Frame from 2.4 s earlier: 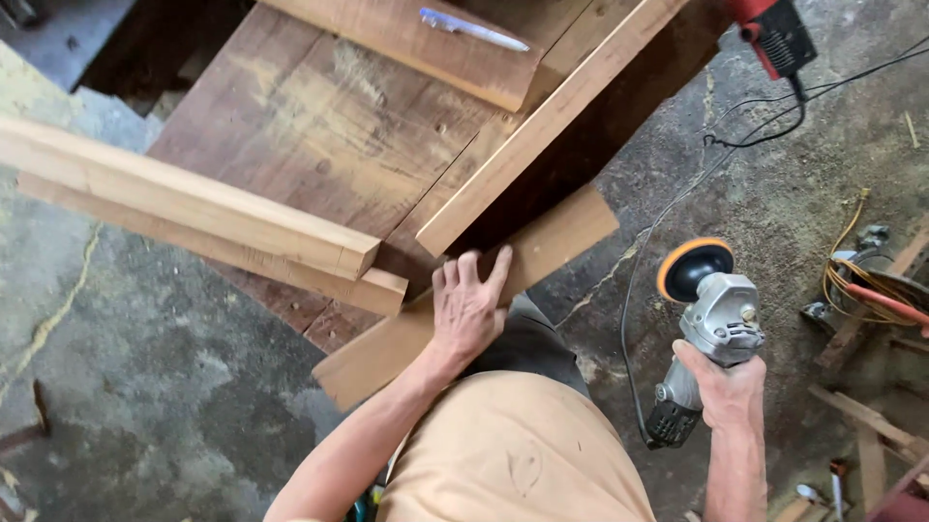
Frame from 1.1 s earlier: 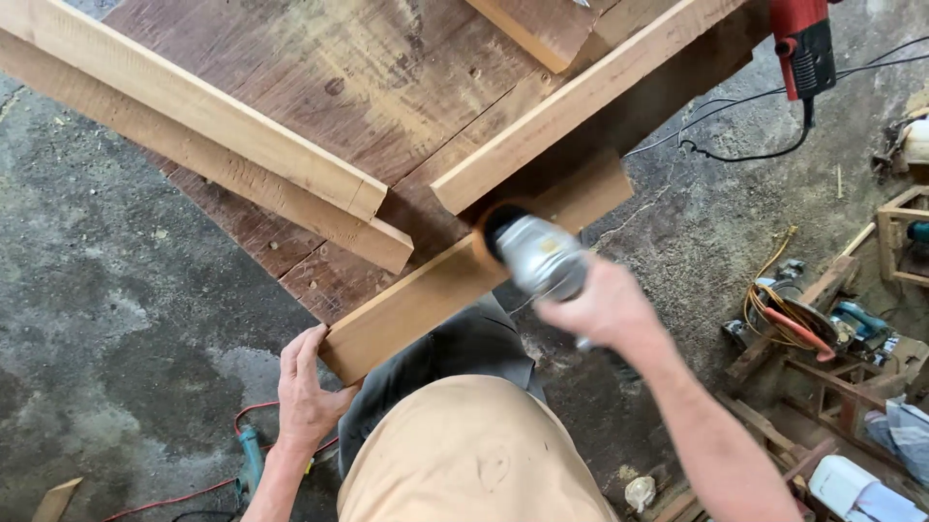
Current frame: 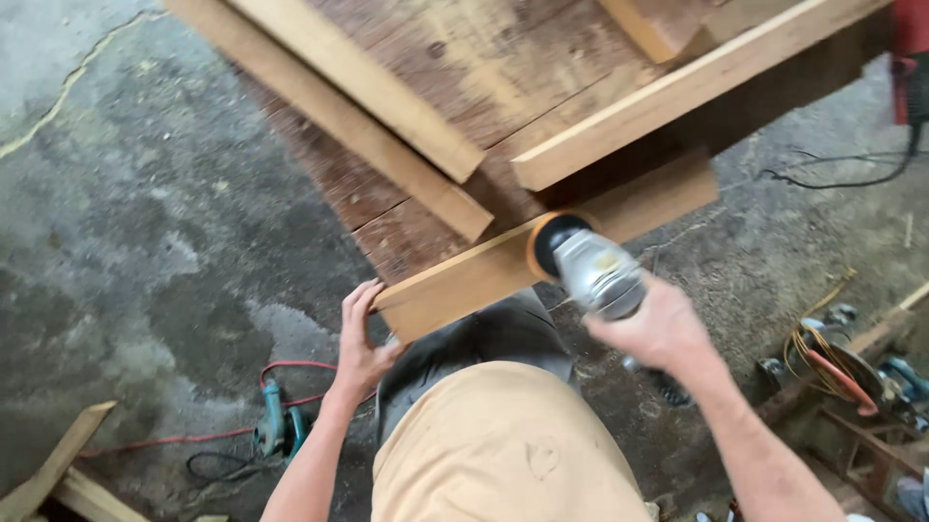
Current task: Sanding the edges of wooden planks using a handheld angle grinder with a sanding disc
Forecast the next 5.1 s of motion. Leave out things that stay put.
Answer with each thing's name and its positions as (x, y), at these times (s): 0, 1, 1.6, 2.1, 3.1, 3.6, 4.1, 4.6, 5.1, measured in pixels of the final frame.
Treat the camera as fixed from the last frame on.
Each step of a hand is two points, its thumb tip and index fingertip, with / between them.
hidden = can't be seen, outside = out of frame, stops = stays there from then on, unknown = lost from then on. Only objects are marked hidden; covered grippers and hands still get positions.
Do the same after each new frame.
silver angle grinder with orange disc: (602, 283) (609, 280) (828, 242) (823, 300) (452, 359) (554, 300) (766, 219) (683, 253) (481, 337)
tan wooden plank: (549, 245) (553, 247) (523, 267) (548, 246) (562, 224) stops
left hand: (412, 332)/(381, 285) (424, 350)/(384, 282) (392, 358)/(371, 336) (401, 340)/(369, 320) (425, 319)/(414, 292) stops
right hand: (580, 325)/(610, 301) (582, 323)/(612, 299) (791, 254)/(798, 257) (779, 311)/(792, 315) (484, 402)/(494, 358) (559, 353)/(591, 311) (719, 258)/(745, 243) (648, 307)/(674, 287) (493, 390)/(520, 343)

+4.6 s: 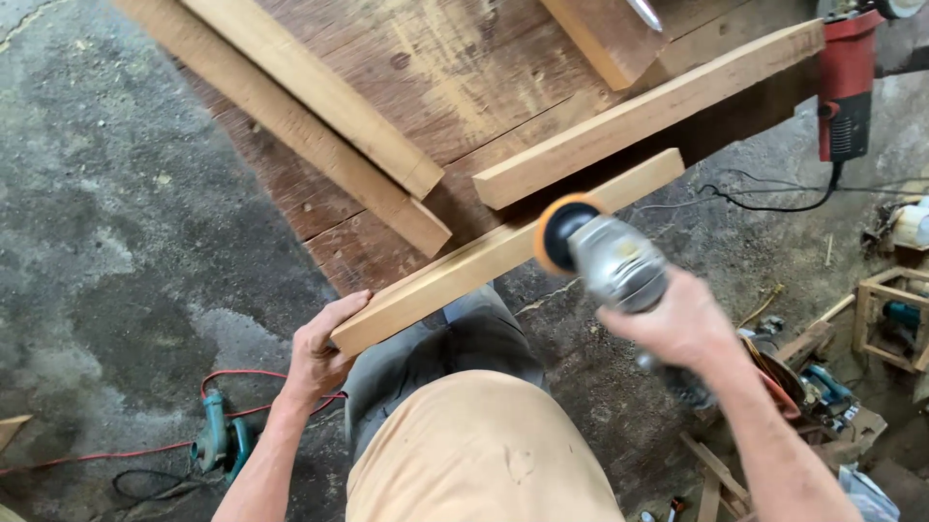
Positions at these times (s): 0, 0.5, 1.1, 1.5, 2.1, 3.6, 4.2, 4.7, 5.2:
silver angle grinder with orange disc: (624, 278) (431, 356) (430, 355) (604, 288) (774, 259) (425, 373) (626, 272) (738, 218) (755, 216)
tan wooden plank: (511, 249) (509, 248) (511, 247) (509, 250) (487, 270) (534, 235) stops
left hand: (373, 333)/(365, 302) (373, 333)/(364, 302) (370, 331)/(364, 303) (372, 337)/(365, 302) (353, 374)/(343, 344) (386, 332)/(377, 294) (388, 322)/(384, 289) (358, 334)/(382, 291) (353, 337)/(383, 289)
right hand: (591, 330)/(616, 310) (440, 411)/(469, 362) (453, 406)/(478, 359) (573, 342)/(601, 317) (741, 272)/(750, 267) (439, 428)/(462, 376) (589, 326)/(617, 303) (705, 254)/(715, 241) (723, 235)/(736, 229)

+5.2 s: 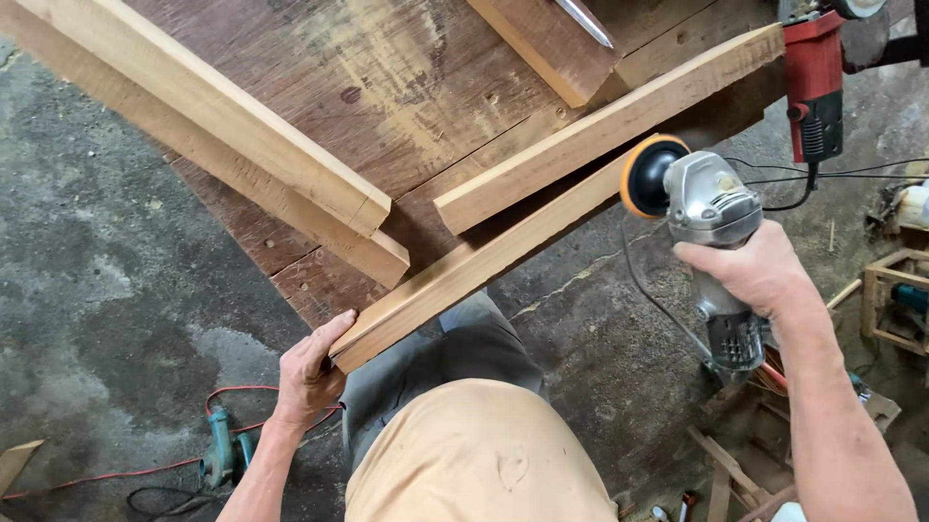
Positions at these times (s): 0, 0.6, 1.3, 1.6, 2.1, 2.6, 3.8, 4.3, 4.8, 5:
silver angle grinder with orange disc: (711, 232) (642, 278) (509, 321) (690, 243) (765, 227) (797, 292) (739, 356) (738, 356) (785, 292) (778, 286)
tan wooden plank: (501, 252) (505, 247) (494, 254) (497, 256) (506, 260) (489, 221) (283, 50) stops
reddish-brown wooden plank: (543, 38) (543, 38) (543, 38) (543, 38) (543, 38) (543, 38) (543, 38) outside (562, 217) (528, 334)
purple and silver pen: (584, 19) (584, 19) (584, 19) (584, 19) (584, 19) (584, 19) (646, 16) stops
left hand: (324, 366)/(349, 319) (325, 366)/(345, 321) (352, 349)/(346, 319) (327, 360)/(347, 324) (515, 288)/(514, 228) (436, 186)/(487, 173) outside/(638, 5) outside (490, 232)/(467, 255) (486, 453)/(471, 373)
right hand: (680, 253)/(695, 245) (618, 318)/(632, 303) (483, 385)/(521, 354) (659, 267)/(673, 263) (736, 237)/(739, 237) (770, 295)/(773, 292) (707, 384)/(708, 355) (709, 351)/(712, 359) (753, 302)/(746, 308) (744, 287)/(757, 287)

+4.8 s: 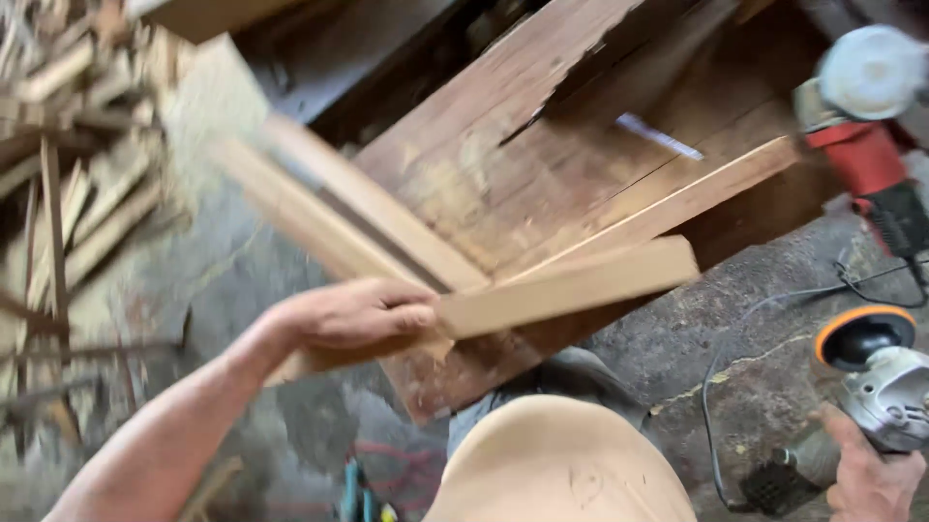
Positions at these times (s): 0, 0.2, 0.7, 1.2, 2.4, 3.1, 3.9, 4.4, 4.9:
silver angle grinder with orange disc: (871, 406) (856, 398) (793, 412) (555, 438) (581, 397) (515, 418) (420, 440) (427, 440) (528, 416)
reddish-brown wooden plank: (486, 310) (511, 398) (526, 359) (520, 359) (519, 358) (508, 362) (500, 363) (500, 366) (511, 363)
left hand: (432, 317)/(438, 332) (442, 472)/(469, 425) (481, 401)/(483, 365) (416, 425)/(401, 400) (415, 421)/(410, 399) stops
right hand: (829, 414)/(822, 420) (811, 394)/(831, 396) (747, 417)/(775, 417) (534, 488)/(566, 444) (556, 423)/(584, 401) (499, 454)/(517, 439) (407, 483)/(432, 451) (411, 485)/(441, 450) (505, 448)/(532, 432)

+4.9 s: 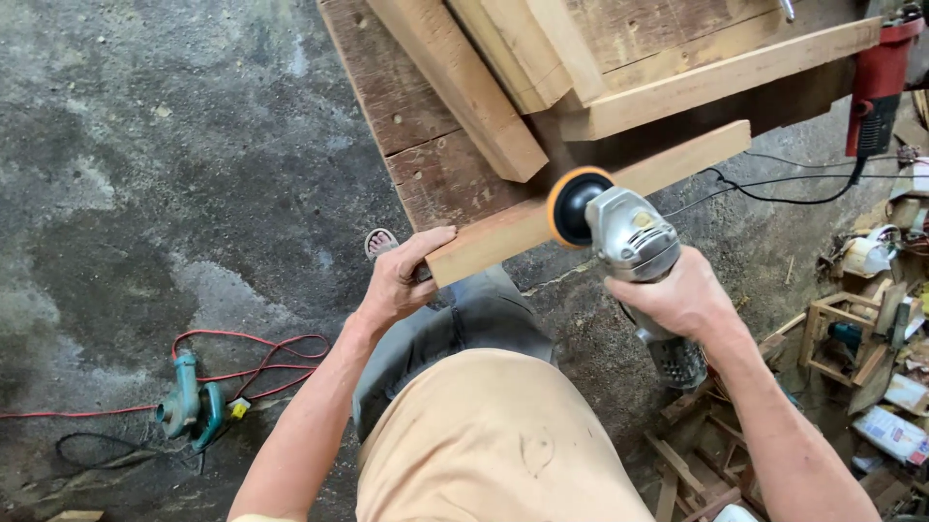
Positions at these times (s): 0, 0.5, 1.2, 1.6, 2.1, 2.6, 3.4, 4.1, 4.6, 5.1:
silver angle grinder with orange disc: (636, 254) (703, 233) (782, 196) (791, 191) (767, 205) (668, 248) (581, 265) (816, 231) (654, 297) (630, 245)
reddish-brown wooden plank: (589, 202) (595, 201) (596, 200) (597, 199) (591, 202) (592, 201) (589, 201) (562, 209) (522, 230) (516, 233)
left hand: (451, 271)/(451, 237) (454, 271)/(455, 237) (443, 266)/(455, 237) (449, 270)/(451, 237) (441, 266)/(456, 237) (453, 271)/(451, 237) (454, 271)/(454, 233) (440, 292)/(425, 255) (402, 306)/(387, 290) (379, 283)/(354, 250)
right hand: (605, 288)/(625, 273) (668, 256)/(685, 247) (749, 215)/(757, 212) (756, 216)/(764, 210) (739, 231)/(749, 220) (639, 286)/(654, 271) (556, 325)/(577, 301) (791, 232)/(798, 238) (627, 349)/(649, 319) (605, 288)/(625, 276)

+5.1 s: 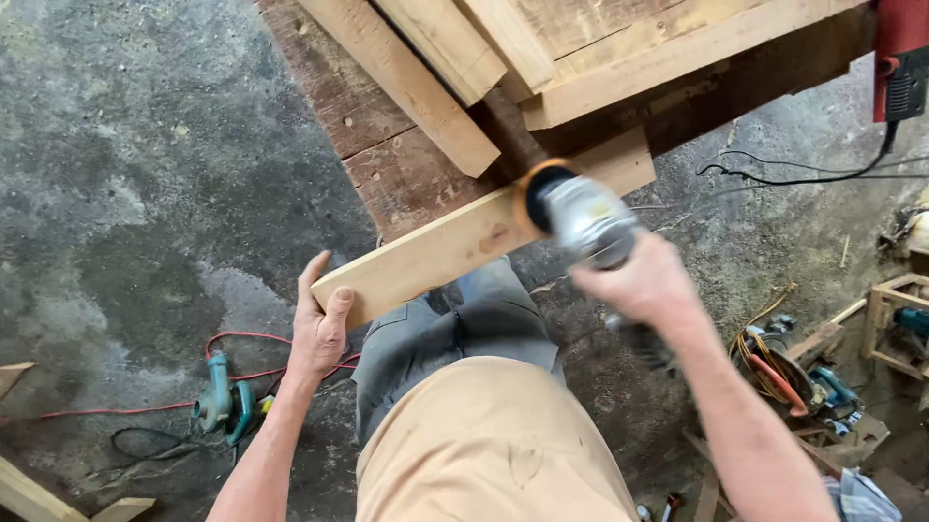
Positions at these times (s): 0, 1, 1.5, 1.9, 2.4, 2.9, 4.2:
silver angle grinder with orange disc: (592, 238) (419, 298) (695, 217) (745, 249) (509, 287) (514, 254) (498, 256)
reddish-brown wooden plank: (486, 229) (487, 227) (488, 231) (531, 185) (533, 179) (516, 200) (517, 204)
left hand: (343, 286)/(321, 254) (309, 279)/(341, 262) (330, 280)/(339, 264) (367, 252)/(382, 264) (393, 275)/(383, 236) (380, 287)/(377, 246) (375, 284)/(375, 248)
right hand: (565, 285)/(592, 271) (432, 346)/(467, 309) (662, 231)/(673, 221) (704, 279)/(725, 269) (508, 343)/(530, 304) (512, 313)/(553, 277) (496, 319)/(527, 282)

